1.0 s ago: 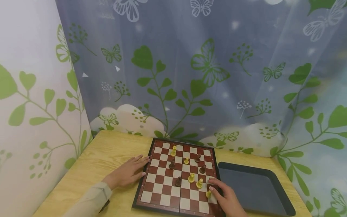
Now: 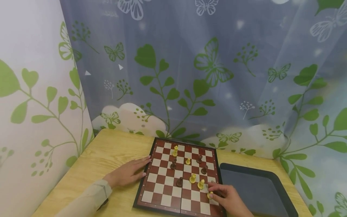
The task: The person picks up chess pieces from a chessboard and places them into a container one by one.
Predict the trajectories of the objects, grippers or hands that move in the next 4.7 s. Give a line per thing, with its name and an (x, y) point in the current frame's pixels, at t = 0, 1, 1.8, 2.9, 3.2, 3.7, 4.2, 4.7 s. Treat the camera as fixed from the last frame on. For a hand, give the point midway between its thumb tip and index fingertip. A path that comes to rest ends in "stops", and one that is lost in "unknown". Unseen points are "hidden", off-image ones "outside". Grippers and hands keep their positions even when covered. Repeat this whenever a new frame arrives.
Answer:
small yellow chess pawn: (210, 195) (210, 195) (214, 194) (216, 192) (217, 191) (222, 190) (225, 195) (228, 195)
right hand: (206, 188) (206, 189) (210, 186) (212, 185) (213, 184) (218, 184) (221, 187) (224, 188)

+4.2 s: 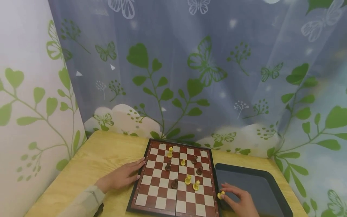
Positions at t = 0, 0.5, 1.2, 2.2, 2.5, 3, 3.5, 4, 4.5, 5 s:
small yellow chess pawn: (221, 195) (224, 196) (230, 195) (235, 193) (237, 192) (241, 190) (243, 188) (244, 187) (246, 188) (246, 191)
right hand: (217, 187) (220, 189) (226, 188) (230, 186) (232, 186) (236, 183) (237, 182) (237, 181) (241, 181) (242, 182)

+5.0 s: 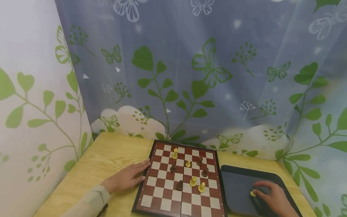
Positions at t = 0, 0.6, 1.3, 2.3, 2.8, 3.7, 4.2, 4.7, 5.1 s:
yellow chess bishop: (202, 187) (202, 187) (202, 187) (202, 187) (202, 187) (210, 191) (215, 194) (223, 195) (228, 198)
right hand: (248, 184) (238, 182) (215, 181) (201, 182) (200, 182) (208, 184) (213, 187) (221, 187) (226, 190)

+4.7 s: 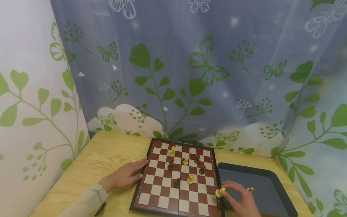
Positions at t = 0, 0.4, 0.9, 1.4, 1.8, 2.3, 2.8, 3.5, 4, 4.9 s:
yellow chess bishop: (220, 192) (225, 195) (233, 195) (237, 193) (238, 196) (239, 196) (241, 197) (243, 196) (246, 200) (248, 200)
right hand: (218, 184) (223, 187) (232, 187) (234, 185) (236, 186) (238, 187) (240, 187) (241, 188) (243, 188) (220, 182)

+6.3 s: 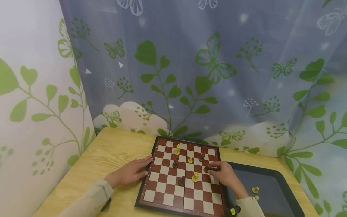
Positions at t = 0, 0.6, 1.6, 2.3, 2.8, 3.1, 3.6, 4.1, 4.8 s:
dark brown chess piece: (207, 169) (207, 169) (236, 163) (262, 175) (268, 182) (269, 182) (270, 184) (271, 186) (273, 189)
right hand: (207, 165) (205, 164) (233, 157) (257, 169) (265, 174) (265, 173) (265, 177) (266, 178) (269, 180)

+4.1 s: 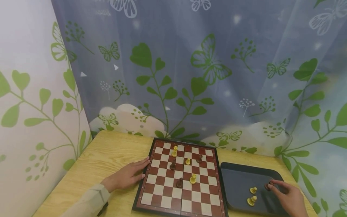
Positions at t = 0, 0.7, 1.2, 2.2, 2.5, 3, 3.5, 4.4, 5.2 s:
yellow chess rook: (193, 179) (193, 179) (193, 179) (193, 179) (193, 179) (193, 179) (193, 179) (193, 179) (202, 173)
right hand: (264, 178) (266, 180) (266, 183) (237, 177) (221, 176) (204, 173) (193, 173) (191, 174) (200, 168)

